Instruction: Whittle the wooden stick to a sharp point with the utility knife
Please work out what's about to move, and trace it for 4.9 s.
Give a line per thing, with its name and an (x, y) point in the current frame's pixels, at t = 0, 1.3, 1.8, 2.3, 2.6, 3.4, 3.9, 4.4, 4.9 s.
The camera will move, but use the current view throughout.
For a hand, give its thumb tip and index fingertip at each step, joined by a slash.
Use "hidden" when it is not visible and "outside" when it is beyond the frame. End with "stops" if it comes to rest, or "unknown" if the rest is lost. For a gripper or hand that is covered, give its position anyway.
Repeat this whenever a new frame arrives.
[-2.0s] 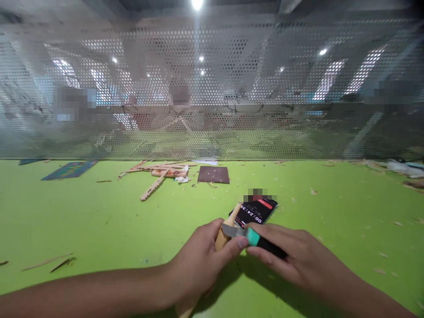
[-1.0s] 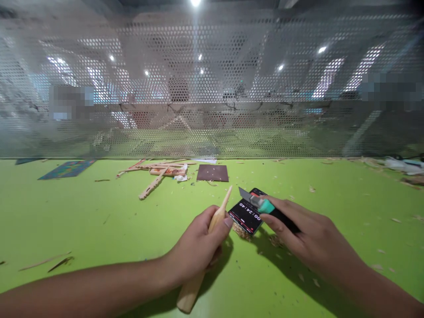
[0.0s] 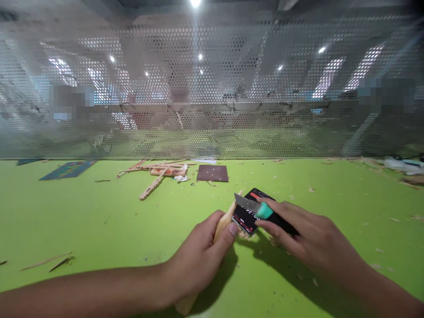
black and teal utility knife: (266, 213) (257, 237) (262, 219) (254, 233) (264, 219) (262, 223) (253, 237) (265, 215) (265, 217)
left hand: (240, 224)/(236, 237) (249, 238)/(241, 240) (246, 232)/(240, 236) (245, 231)/(238, 240) (247, 232)/(241, 237) (248, 236)/(242, 239) (246, 236)/(237, 240) (241, 230)/(234, 244) (236, 218)/(243, 233)
right hand: (263, 226)/(256, 206) (256, 246)/(240, 223) (262, 230)/(251, 209) (255, 243)/(243, 217) (262, 232)/(253, 208) (262, 234)/(249, 214) (252, 249)/(241, 222) (263, 227)/(255, 206) (263, 224)/(250, 206)

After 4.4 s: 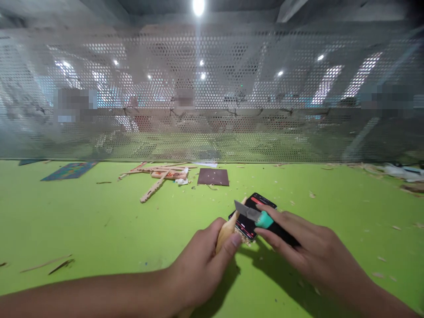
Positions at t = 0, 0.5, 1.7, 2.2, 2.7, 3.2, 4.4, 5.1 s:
tapered wooden stick: (223, 238) (227, 231) (224, 234) (223, 244) (222, 250) (224, 257) (225, 249) (226, 245)
black and teal utility knife: (266, 221) (266, 223) (266, 228) (257, 241) (256, 248) (259, 253) (265, 240) (267, 240)
left hand: (242, 235)/(235, 249) (237, 223)/(244, 239) (241, 228)/(246, 238) (249, 243)/(237, 240) (251, 250)/(243, 249) (254, 257)/(244, 262) (259, 259)/(244, 253) (252, 245)/(247, 248)
right hand: (264, 232)/(255, 211) (264, 229)/(251, 211) (264, 240)/(254, 215) (259, 249)/(244, 227) (256, 264)/(242, 229) (260, 267)/(247, 229) (268, 251)/(251, 224) (266, 253)/(254, 218)

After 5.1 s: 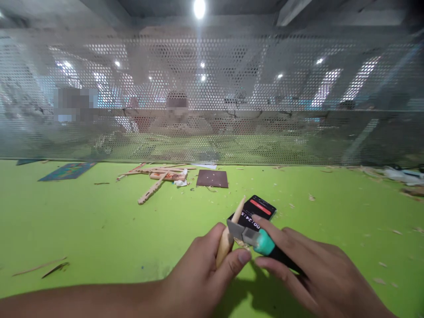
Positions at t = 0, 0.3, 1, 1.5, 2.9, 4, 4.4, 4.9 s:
black and teal utility knife: (266, 244) (261, 244) (260, 243) (257, 253) (257, 241) (257, 240) (257, 254) (268, 236)
left hand: (250, 250)/(245, 252) (255, 256)/(245, 256) (249, 244)/(248, 253) (259, 261)/(255, 250) (251, 247)/(248, 250) (252, 248)/(244, 251) (251, 250)/(241, 257) (244, 245)/(237, 259)
right hand: (264, 258)/(252, 221) (263, 257)/(247, 225) (260, 258)/(249, 223) (260, 268)/(242, 232) (257, 254)/(247, 222) (258, 249)/(244, 224) (257, 268)/(242, 233) (270, 246)/(256, 217)

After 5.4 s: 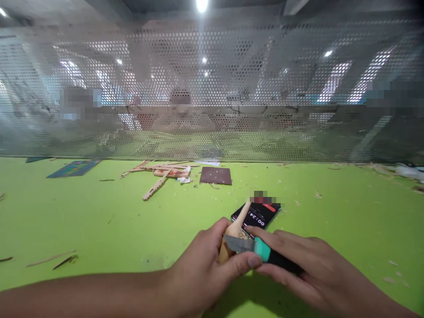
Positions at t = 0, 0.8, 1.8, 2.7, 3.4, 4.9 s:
tapered wooden stick: (225, 250) (225, 247) (225, 245) (226, 236) (223, 242) (223, 243)
black and teal utility knife: (264, 251) (264, 247) (264, 246) (274, 228) (257, 245) (256, 245)
left hand: (263, 263)/(243, 251) (266, 257)/(257, 247) (265, 255)/(246, 246) (256, 238)/(251, 241) (263, 243)/(251, 251) (259, 246)/(248, 251)
right hand: (265, 264)/(246, 230) (268, 258)/(250, 224) (266, 256)/(249, 225) (271, 242)/(261, 212) (258, 258)/(244, 225) (259, 257)/(246, 225)

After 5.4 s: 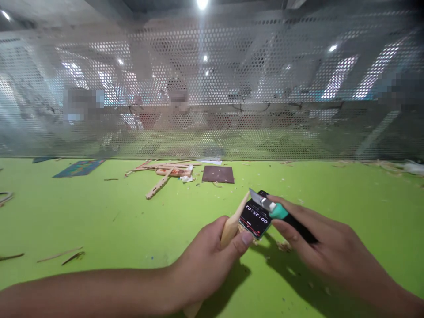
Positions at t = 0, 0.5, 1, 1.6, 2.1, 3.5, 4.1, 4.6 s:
tapered wooden stick: (229, 234) (229, 238) (229, 240) (227, 233) (229, 238) (229, 244) (229, 234) (229, 246)
black and teal utility knife: (281, 213) (262, 236) (263, 242) (264, 239) (265, 236) (267, 245) (278, 220) (264, 246)
left hand: (254, 234)/(246, 241) (258, 237)/(256, 245) (260, 243)/(254, 242) (252, 229)/(246, 245) (256, 237)/(255, 241) (264, 248)/(250, 243) (248, 228)/(242, 240) (264, 250)/(244, 243)
right hand: (277, 222)/(267, 200) (265, 249)/(251, 219) (265, 248)/(247, 223) unknown

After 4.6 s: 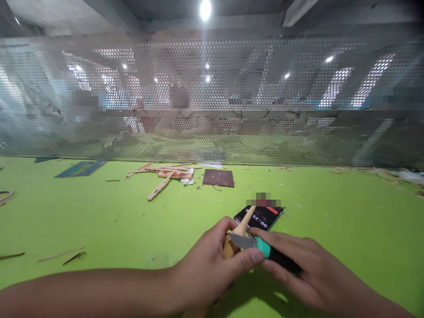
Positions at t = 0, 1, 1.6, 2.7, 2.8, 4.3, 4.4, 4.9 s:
tapered wooden stick: (230, 248) (216, 259) (220, 253) (219, 269) (218, 268) (223, 245) (223, 244) (223, 252)
black and teal utility knife: (264, 249) (249, 238) (252, 250) (257, 252) (256, 251) (259, 237) (267, 229) (259, 253)
left hand: (264, 252)/(245, 245) (247, 235)/(236, 242) (252, 243)/(241, 245) (262, 263)/(249, 255) (260, 259)/(248, 255) (252, 239)/(246, 259) (252, 240)/(244, 258) (263, 259)/(251, 257)
right hand: (264, 259)/(245, 232) (249, 245)/(236, 225) (247, 260)/(235, 244) (254, 263)/(251, 268) (254, 262)/(252, 268) (261, 250)/(250, 225) (266, 243)/(255, 218) (258, 264)/(240, 241)

